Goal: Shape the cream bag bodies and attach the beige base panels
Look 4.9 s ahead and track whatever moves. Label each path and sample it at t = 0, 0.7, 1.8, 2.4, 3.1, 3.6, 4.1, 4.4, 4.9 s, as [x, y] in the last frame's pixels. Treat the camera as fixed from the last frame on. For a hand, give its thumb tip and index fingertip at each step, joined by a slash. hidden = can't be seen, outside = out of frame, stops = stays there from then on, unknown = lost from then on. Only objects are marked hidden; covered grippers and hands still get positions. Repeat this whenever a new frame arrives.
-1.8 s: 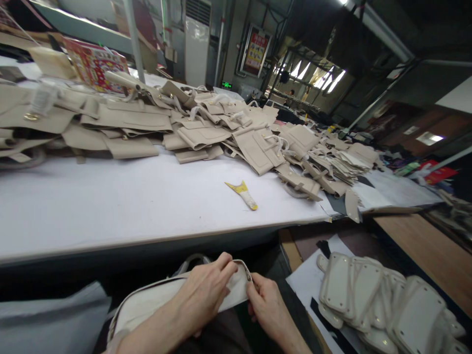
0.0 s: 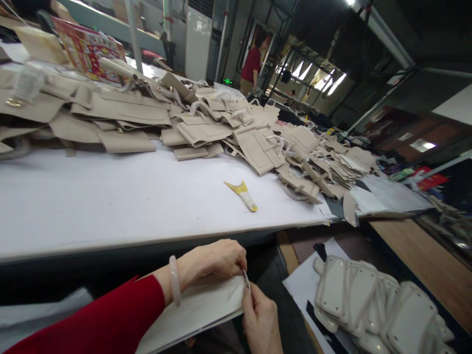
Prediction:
cream bag body: [195, 311] [197, 308] [193, 302] [185, 301] [183, 301] [187, 298] [190, 300] [195, 302] [183, 310]
left hand: [227, 270]/[236, 277] [227, 272]/[234, 277] [94, 305]/[129, 293] [88, 322]/[118, 298] [89, 326]/[120, 302] [96, 328]/[122, 306] [95, 332]/[115, 300] [104, 325]/[116, 297] [131, 306]/[135, 274]
right hand: [234, 283]/[226, 282] [238, 271]/[230, 290] [125, 339]/[105, 338] [106, 345]/[90, 353] [108, 344]/[75, 352] [117, 344]/[92, 343] [117, 341]/[67, 345] outside/[69, 351] [197, 271]/[191, 270]

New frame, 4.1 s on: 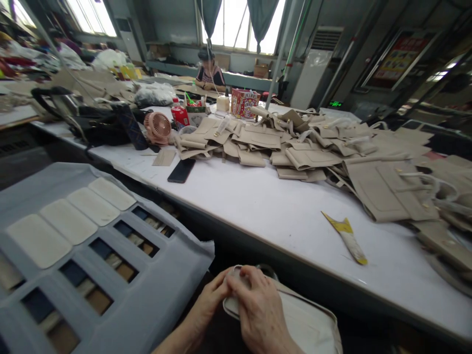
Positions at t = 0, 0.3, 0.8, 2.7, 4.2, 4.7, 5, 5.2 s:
cream bag body: [288, 313] [288, 320] [278, 317] [261, 311] [258, 312] [260, 312] [279, 319] [281, 321]
left hand: [223, 278]/[229, 266] [224, 277]/[227, 264] [242, 278]/[243, 257] [291, 315]/[307, 309] unknown
right hand: [233, 295]/[216, 273] [227, 306]/[217, 277] [297, 292]/[289, 287] [270, 277]/[270, 276] [234, 262]/[223, 259] [240, 275]/[229, 264] [282, 297]/[266, 284] [299, 307]/[282, 294]

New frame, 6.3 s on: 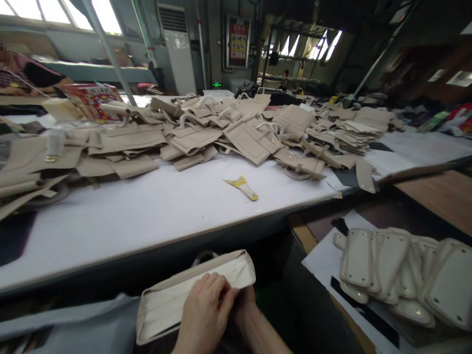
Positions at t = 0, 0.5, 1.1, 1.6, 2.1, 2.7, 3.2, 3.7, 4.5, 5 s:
cream bag body: [192, 297] [191, 294] [192, 298] [194, 296] [199, 287] [196, 289] [196, 288] [187, 297] [210, 286] [212, 285]
yellow forked scraper tool: [243, 187] [243, 187] [243, 187] [243, 187] [243, 187] [243, 187] [243, 187] [243, 187] [274, 243] [276, 262]
left hand: [222, 286]/[216, 298] [221, 283]/[217, 295] [220, 284]/[218, 296] [218, 287]/[218, 298] [184, 305]/[185, 314] [147, 329]/[146, 330] [137, 329]/[127, 316] [146, 310]/[146, 279] [247, 240]/[250, 254] [256, 248]/[249, 275]

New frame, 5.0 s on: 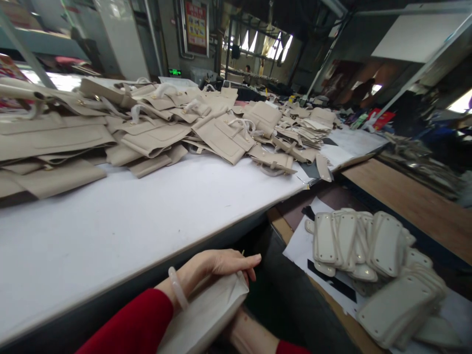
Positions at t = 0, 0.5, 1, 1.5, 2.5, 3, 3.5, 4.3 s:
yellow forked scraper tool: [263, 260] [268, 280] [261, 319] [253, 318] [258, 273] [228, 260] [234, 256] [243, 253]
left hand: [250, 256]/[243, 285] [240, 304]/[246, 282] [238, 294]/[247, 267] [237, 291]/[244, 260] [217, 260]/[217, 275] [221, 267]/[215, 289] [222, 270]/[220, 281] [221, 270]/[220, 255]

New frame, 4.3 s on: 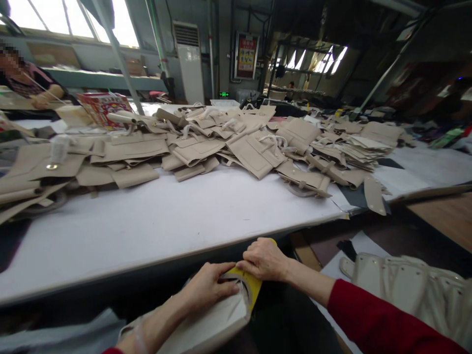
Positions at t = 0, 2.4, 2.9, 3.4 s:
cream bag body: [201, 322] [175, 311] [170, 314] hidden
yellow forked scraper tool: [251, 276] [147, 282] [131, 292] [134, 295]
left hand: [225, 286]/[228, 270] [114, 304]/[127, 297] [106, 324]/[116, 317] unknown
right hand: [227, 264]/[241, 267] [101, 299]/[135, 288] [71, 341]/[113, 304] [78, 336]/[117, 307]

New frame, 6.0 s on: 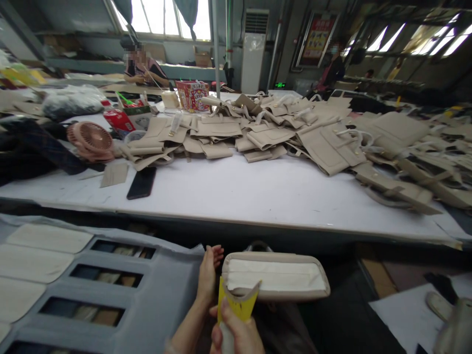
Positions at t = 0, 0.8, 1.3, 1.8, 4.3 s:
cream bag body: [274, 276] [277, 279] [280, 274] [261, 279] [282, 267]
yellow forked scraper tool: [233, 315] [242, 304] [258, 294] [318, 199] [313, 207]
left hand: [201, 246]/[215, 247] [237, 245]/[234, 259] [237, 232]/[233, 252] [245, 267]/[239, 236] unknown
right hand: [215, 293]/[202, 312] [226, 288]/[212, 315] [256, 298]/[245, 317] [310, 204]/[310, 197] outside

